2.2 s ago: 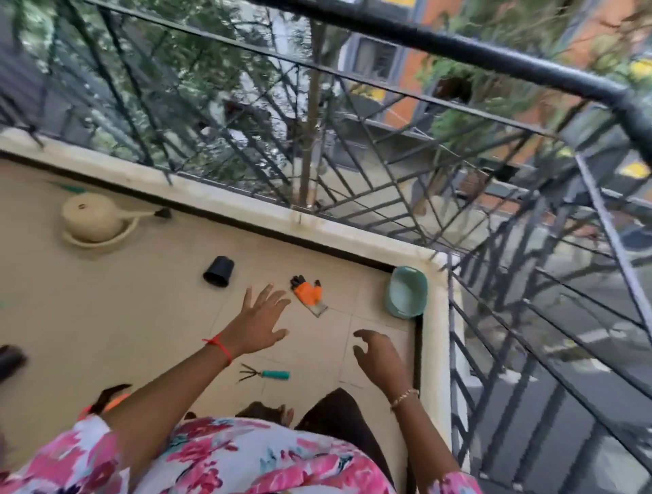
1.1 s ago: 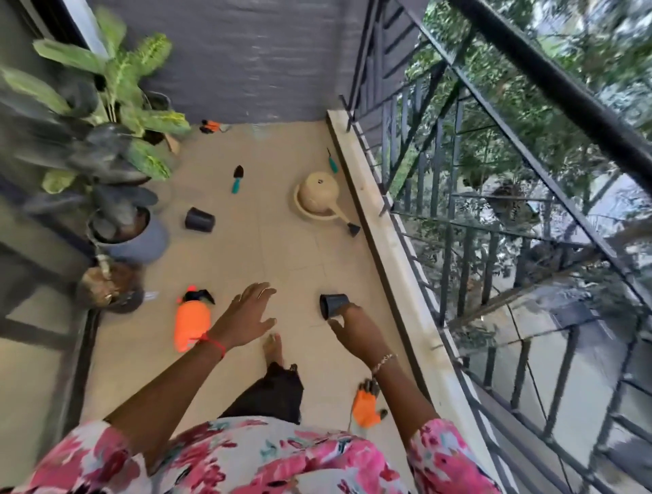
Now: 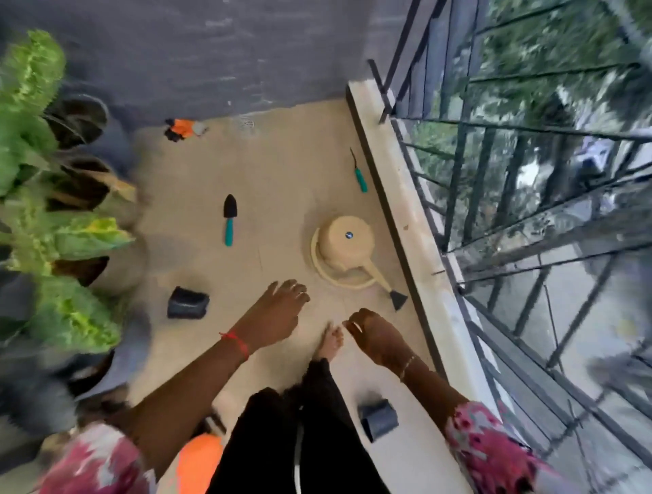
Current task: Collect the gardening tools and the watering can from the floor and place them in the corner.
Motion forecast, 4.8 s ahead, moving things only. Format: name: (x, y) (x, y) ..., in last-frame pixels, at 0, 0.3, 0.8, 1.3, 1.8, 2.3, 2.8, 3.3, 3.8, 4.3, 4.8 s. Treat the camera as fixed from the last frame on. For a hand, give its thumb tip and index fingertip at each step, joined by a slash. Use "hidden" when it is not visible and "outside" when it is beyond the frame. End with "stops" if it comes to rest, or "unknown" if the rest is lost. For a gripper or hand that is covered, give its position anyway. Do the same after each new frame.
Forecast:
beige watering can: (346, 245) (346, 245) (348, 243) (340, 269) (387, 334) outside outside outside outside outside outside
left hand: (284, 329)/(294, 313) (297, 286)/(307, 272) (305, 274)/(320, 262) (331, 258)/(336, 255) (401, 390)/(396, 375) outside outside outside outside outside outside
right hand: (347, 322)/(350, 325) (327, 287)/(333, 281) (332, 283)/(333, 279) (362, 258)/(358, 256) (465, 385)/(457, 391) outside outside outside outside outside outside

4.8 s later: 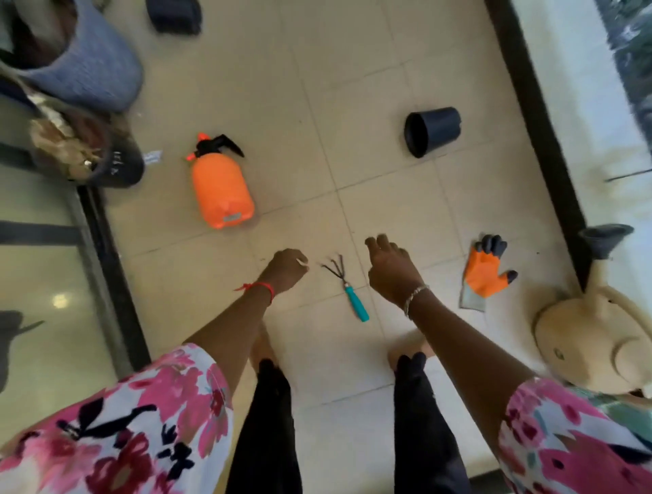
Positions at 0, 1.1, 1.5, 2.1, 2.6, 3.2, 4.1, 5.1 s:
orange pump sprayer bottle: (220, 185) (220, 185) (225, 188) (200, 148) (294, 117) (506, 379) (591, 403) outside
left hand: (302, 271)/(300, 267) (169, 142)/(169, 149) (188, 194)/(194, 206) (196, 121)/(210, 121) (304, 102)/(313, 108) (507, 359)/(521, 361) (587, 401)/(605, 402) (651, 173)/outside
right hand: (377, 267)/(368, 238) (211, 138)/(218, 149) (223, 137)/(235, 132) (222, 144)/(225, 142) (284, 160)/(294, 170) (518, 430)/(538, 447) (590, 434)/(594, 424) outside

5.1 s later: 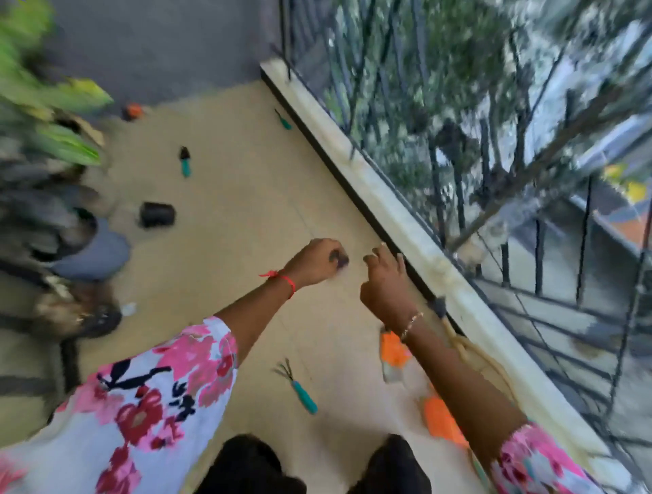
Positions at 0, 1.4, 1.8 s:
left hand: (330, 262)/(341, 260) (177, 55)/(161, 49) (187, 19)/(186, 19)
right hand: (371, 280)/(367, 253) (204, 43)/(216, 44) (221, 6)/(231, 15)

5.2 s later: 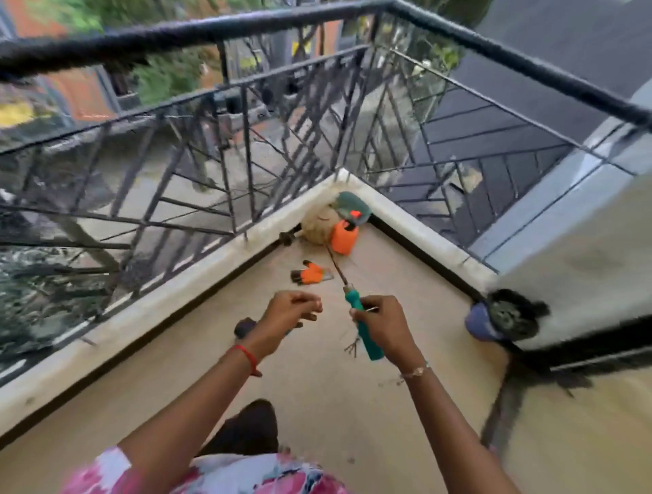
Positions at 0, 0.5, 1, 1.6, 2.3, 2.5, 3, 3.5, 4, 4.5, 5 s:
teal-handled weeder: (350, 292) (386, 253) (407, 205) (396, 183) (347, 230) (341, 232) (345, 230) (345, 230) hidden hidden hidden
left hand: (319, 302)/(323, 303) (381, 222)/(386, 220) (410, 166)/(415, 163) (403, 148)/(404, 146) (353, 197)/(350, 198) (350, 204)/(346, 205) (348, 189)/(345, 190) (362, 145)/(357, 149) (389, 193)/(377, 197) (388, 309)/(375, 316) (265, 438)/(253, 452)
right hand: (349, 312)/(349, 314) (410, 234)/(409, 235) (440, 171)/(438, 172) (423, 142)/(422, 146) (357, 207)/(356, 204) (351, 211)/(349, 208) (353, 191)/(351, 192) (354, 142)/(355, 148) (373, 164)/(372, 168) (350, 263)/(357, 264) (230, 404)/(237, 401)

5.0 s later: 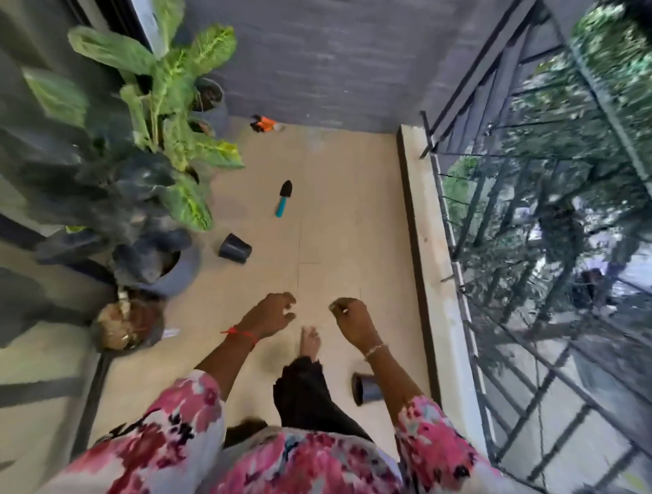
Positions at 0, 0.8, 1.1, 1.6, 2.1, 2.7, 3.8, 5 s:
teal-handled trowel: (283, 198) (283, 198) (283, 198) (286, 197) (304, 173) (303, 265) (254, 404) outside
teal-handled three-prong hand rake: (266, 488) (266, 488) (266, 488) (266, 488) (266, 488) (266, 488) (267, 440) outside
left hand: (292, 316)/(292, 303) (282, 186)/(277, 187) (286, 200)/(277, 198) (286, 205)/(282, 202) (307, 179)/(303, 180) (301, 273)/(296, 276) (246, 414)/(239, 417) outside
right hand: (335, 310)/(332, 316) (300, 182)/(298, 187) (295, 198)/(293, 206) (299, 201)/(298, 205) (322, 194)/(317, 202) (329, 311)/(339, 317) (253, 425)/(250, 437) outside

